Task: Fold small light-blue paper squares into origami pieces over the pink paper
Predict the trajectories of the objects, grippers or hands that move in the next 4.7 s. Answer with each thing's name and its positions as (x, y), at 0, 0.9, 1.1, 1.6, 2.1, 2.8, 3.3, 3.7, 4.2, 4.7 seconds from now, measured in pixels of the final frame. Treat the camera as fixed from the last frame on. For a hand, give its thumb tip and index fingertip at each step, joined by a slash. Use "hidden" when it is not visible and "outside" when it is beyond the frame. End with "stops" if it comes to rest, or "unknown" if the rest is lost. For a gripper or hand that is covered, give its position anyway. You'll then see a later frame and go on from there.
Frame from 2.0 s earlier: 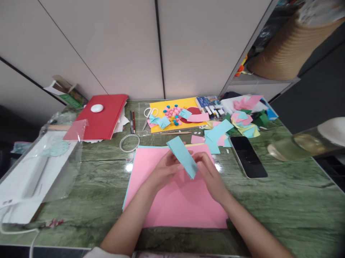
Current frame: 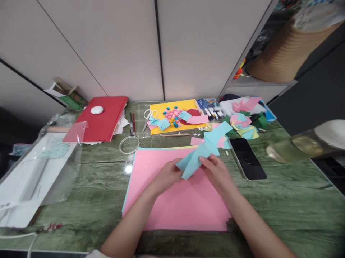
light-blue origami paper: (193, 161) (194, 171) (194, 171) (192, 167) (192, 170) (196, 174) (197, 175) (197, 176) (198, 177) (195, 174)
left hand: (191, 171)/(193, 167) (192, 178)/(199, 166) (193, 179)/(199, 164) (192, 175)/(193, 155) (191, 171)/(193, 157) (194, 176)/(198, 161) (194, 177)/(198, 162) (195, 178)/(199, 162) (195, 179)/(199, 162) (191, 175)/(196, 159)
right hand: (199, 159)/(197, 156) (199, 160)/(200, 165) (200, 160)/(200, 165) (195, 165)/(196, 164) (196, 165)/(197, 164) (203, 158)/(203, 162) (205, 158)/(203, 164) (207, 159)/(205, 163) (207, 160)/(206, 166) (201, 161)/(207, 170)

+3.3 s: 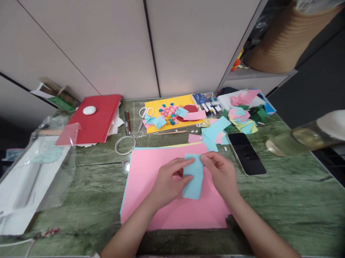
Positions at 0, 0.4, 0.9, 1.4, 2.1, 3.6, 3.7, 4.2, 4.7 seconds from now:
light-blue origami paper: (194, 176) (194, 176) (195, 177) (192, 174) (189, 172) (187, 167) (187, 167) (186, 164) (184, 161)
left hand: (191, 177)/(195, 161) (192, 178)/(195, 161) (192, 179)/(196, 161) (188, 176)/(192, 158) (186, 173)/(189, 155) (183, 169)/(184, 151) (184, 169)/(184, 151) (185, 171)/(180, 147) (186, 170)/(187, 157)
right hand: (202, 157)/(200, 163) (204, 158)/(202, 163) (204, 159)/(204, 165) (198, 160)/(204, 170) (193, 162)/(203, 170) (192, 164)/(196, 170) stops

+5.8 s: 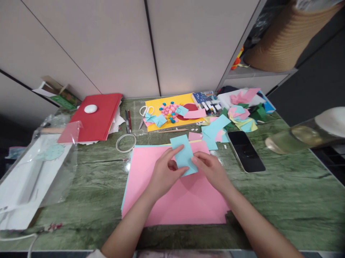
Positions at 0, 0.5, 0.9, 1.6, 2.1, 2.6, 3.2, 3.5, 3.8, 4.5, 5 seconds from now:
light-blue origami paper: (184, 155) (189, 158) (187, 157) (181, 153) (181, 152) (180, 150) (182, 148) (183, 151) (184, 163) (180, 171) (173, 172)
left hand: (187, 169)/(184, 147) (191, 175)/(189, 149) (189, 173)/(186, 146) (186, 167)/(180, 143) (182, 163)/(179, 142) (184, 165)/(178, 141) (186, 166)/(177, 139) (187, 170)/(177, 140) (184, 172)/(186, 151) (176, 158)/(174, 161) (167, 158)/(165, 160)
right hand: (193, 158)/(193, 165) (194, 157)/(197, 165) (193, 160)/(198, 167) (192, 165)/(192, 167) (191, 165)/(191, 167) (191, 164)/(190, 163) (192, 159)/(195, 164) (197, 154)/(191, 158) (197, 161)/(191, 158) (187, 170)/(190, 175) (191, 177)/(194, 182)

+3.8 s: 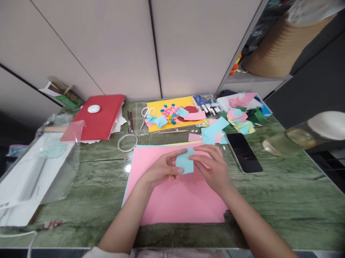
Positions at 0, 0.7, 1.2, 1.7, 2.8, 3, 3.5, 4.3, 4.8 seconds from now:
light-blue origami paper: (185, 161) (180, 169) (174, 170) (176, 172) (175, 168) (178, 180) (179, 170) (179, 168) (179, 167)
left hand: (185, 170)/(186, 150) (177, 156)/(175, 160) (168, 156)/(166, 158) (171, 158)/(168, 157) (167, 169)/(166, 171) (170, 174)/(170, 176) (167, 170)/(168, 153) (171, 166)/(171, 163) (174, 173)/(175, 168)
right hand: (197, 159)/(191, 157) (188, 168)/(190, 173) (192, 175)/(194, 179) (191, 174)/(193, 176) (184, 168)/(176, 162) (182, 179)/(178, 169) (187, 165)/(189, 163) (199, 156)/(197, 150) (188, 171)/(187, 167)

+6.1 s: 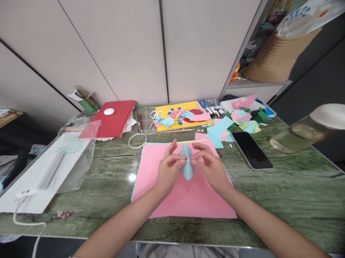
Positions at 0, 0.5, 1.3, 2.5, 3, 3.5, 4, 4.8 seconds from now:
light-blue origami paper: (187, 161) (186, 167) (187, 168) (191, 167) (189, 166) (185, 159) stops
left hand: (184, 161)/(186, 162) (187, 162)/(186, 164) (187, 160)/(185, 156) (186, 160)/(184, 159) (185, 160)/(184, 159) (179, 154)/(178, 154) (177, 153)/(177, 150) (183, 157)/(180, 151)
right hand: (191, 161)/(192, 161) (190, 163)/(190, 163) (190, 162)/(189, 160) (190, 164)/(187, 156) (189, 165)/(187, 155) (191, 162)/(189, 150) (192, 161)/(189, 149) (191, 162)/(189, 159)

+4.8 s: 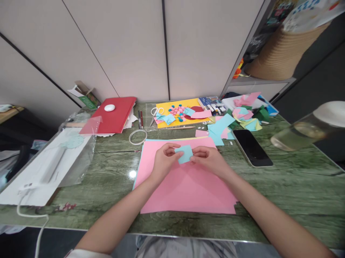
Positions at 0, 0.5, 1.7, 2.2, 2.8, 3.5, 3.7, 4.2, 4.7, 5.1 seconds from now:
light-blue origami paper: (184, 153) (187, 155) (189, 162) (192, 161) (185, 156) (187, 157) (187, 157) (187, 158) (185, 161) (186, 161)
left hand: (183, 153)/(180, 147) (187, 157)/(184, 152) (185, 154)/(183, 156) (186, 156)/(184, 149) (182, 152)/(185, 149) (183, 155)/(186, 148) (183, 155)/(186, 148) (183, 155)/(186, 148) (183, 153)/(184, 152) (184, 154)/(183, 150)
right hand: (191, 158)/(190, 155) (190, 159)/(193, 162) (191, 155)/(196, 162) (194, 152)/(199, 161) (193, 154)/(189, 147) (193, 160)/(188, 152) (193, 158)/(189, 152) (193, 159)/(188, 152) (193, 161)/(188, 159) (190, 160)/(189, 160)

